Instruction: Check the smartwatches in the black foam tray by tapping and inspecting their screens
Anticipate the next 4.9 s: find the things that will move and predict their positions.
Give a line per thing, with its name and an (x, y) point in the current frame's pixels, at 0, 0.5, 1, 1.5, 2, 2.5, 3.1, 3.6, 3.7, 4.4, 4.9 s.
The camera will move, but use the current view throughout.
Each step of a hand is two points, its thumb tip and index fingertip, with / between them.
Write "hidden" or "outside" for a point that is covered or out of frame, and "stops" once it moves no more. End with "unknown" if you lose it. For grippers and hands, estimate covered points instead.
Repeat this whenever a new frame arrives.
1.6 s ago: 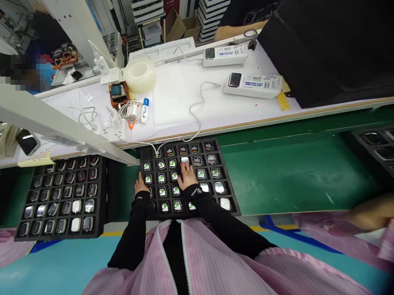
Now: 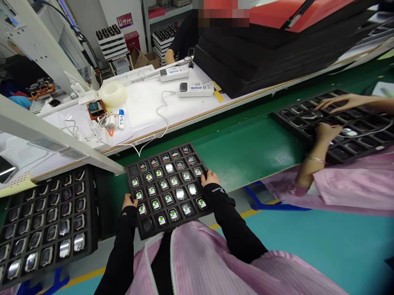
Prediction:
left hand: (134, 199)/(131, 194) (132, 203)/(127, 197) (132, 204)/(127, 197) (124, 203)/(119, 197) stops
right hand: (204, 174)/(210, 169) (195, 170)/(198, 159) (190, 169)/(194, 159) (187, 171)/(191, 160) (191, 153)/(193, 145) (182, 160)/(184, 151) (169, 166)/(170, 156) (161, 172)/(161, 161) (159, 173)/(159, 161) (147, 180)/(145, 168) (164, 175)/(163, 163)

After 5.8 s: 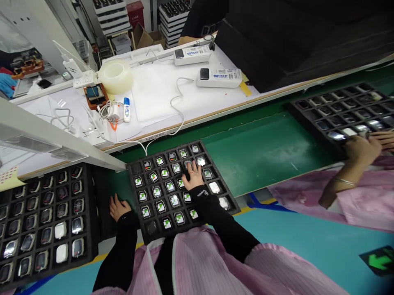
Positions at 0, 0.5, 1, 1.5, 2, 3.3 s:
right hand: (184, 175)/(186, 163) (171, 174)/(171, 162) (148, 183)/(150, 165) (178, 178)/(187, 162) (177, 173)/(182, 157) (177, 168)/(180, 156)

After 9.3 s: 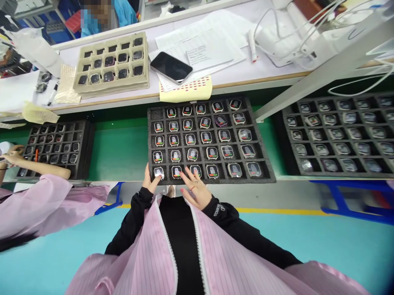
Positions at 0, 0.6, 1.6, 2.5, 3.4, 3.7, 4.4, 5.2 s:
left hand: (161, 174)/(150, 161) (159, 172)/(150, 160) (162, 168)/(150, 156) (164, 167)/(155, 156) (163, 169)/(156, 157) (164, 169)/(156, 157) (163, 170)/(159, 158) (163, 163)/(155, 153)
right hand: (182, 188)/(182, 171) (199, 189)/(204, 173) (232, 182)/(250, 166) (245, 161)/(277, 146) (207, 166)/(217, 147) (195, 167)/(203, 149) (170, 174)/(176, 153) (181, 179)/(177, 162)

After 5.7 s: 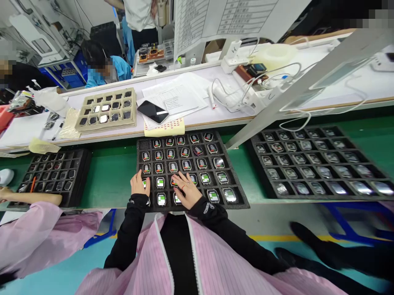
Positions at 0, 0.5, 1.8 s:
left hand: (147, 179)/(140, 171) (137, 162)/(130, 158) (124, 124)/(110, 115)
right hand: (176, 188)/(170, 177) (209, 178)/(202, 170) (218, 183)/(211, 175)

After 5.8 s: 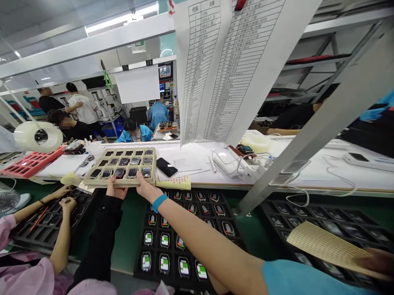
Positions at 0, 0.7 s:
beige tray of smartwatches: (122, 166) (202, 207)
left hand: (115, 177)/(121, 175) (193, 225)/(193, 222)
right hand: (143, 178)/(143, 175) (241, 253)/(215, 251)

